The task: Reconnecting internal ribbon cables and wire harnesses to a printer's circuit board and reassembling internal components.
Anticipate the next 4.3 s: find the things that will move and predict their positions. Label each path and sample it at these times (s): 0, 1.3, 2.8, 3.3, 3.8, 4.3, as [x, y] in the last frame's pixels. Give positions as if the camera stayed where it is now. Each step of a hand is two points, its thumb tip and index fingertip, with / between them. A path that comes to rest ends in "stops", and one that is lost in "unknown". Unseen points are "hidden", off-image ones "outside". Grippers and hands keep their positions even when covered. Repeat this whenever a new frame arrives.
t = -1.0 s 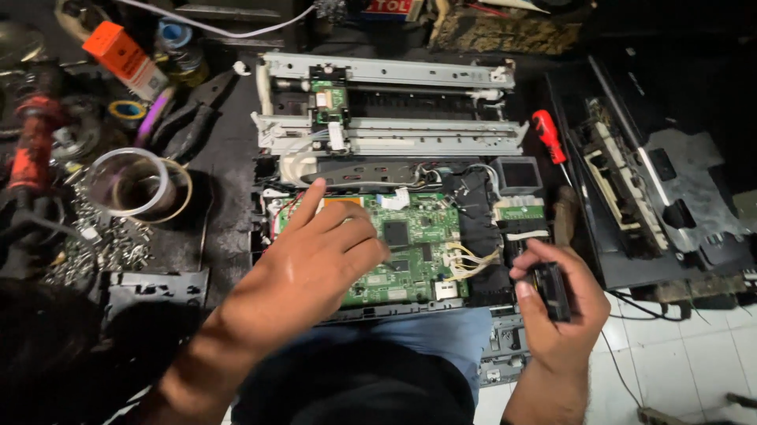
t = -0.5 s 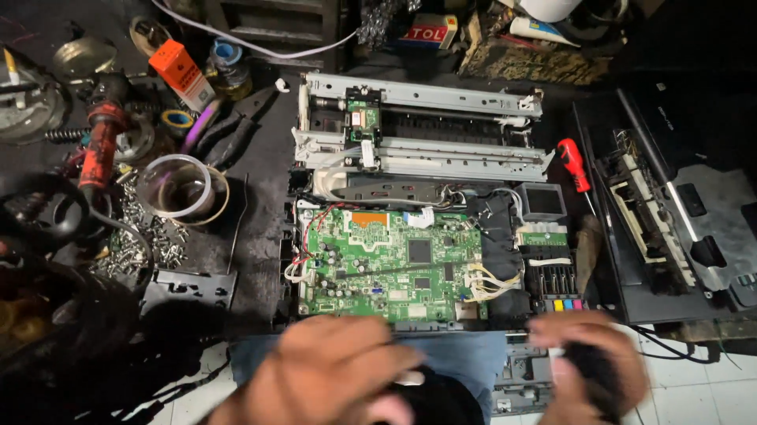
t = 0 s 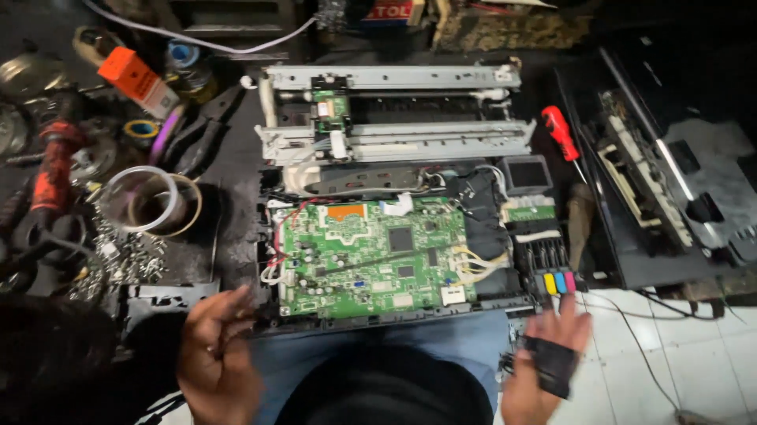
open printer chassis with green circuit board: [400, 195] [397, 225] [418, 238] [424, 230] [424, 222] [435, 210]
small black plastic cover: [549, 365] [588, 284] [514, 381] [513, 389] hidden hidden
left hand: [231, 339]/[241, 293] [333, 413]/[346, 390] [239, 269]/[215, 210] [238, 268]/[232, 207] [232, 295]/[238, 257] [252, 330]/[270, 291]
right hand: [523, 348]/[587, 315] [555, 283]/[587, 240] [471, 400]/[533, 327] [471, 402]/[524, 334] [478, 389]/[547, 305] [529, 353]/[563, 322]

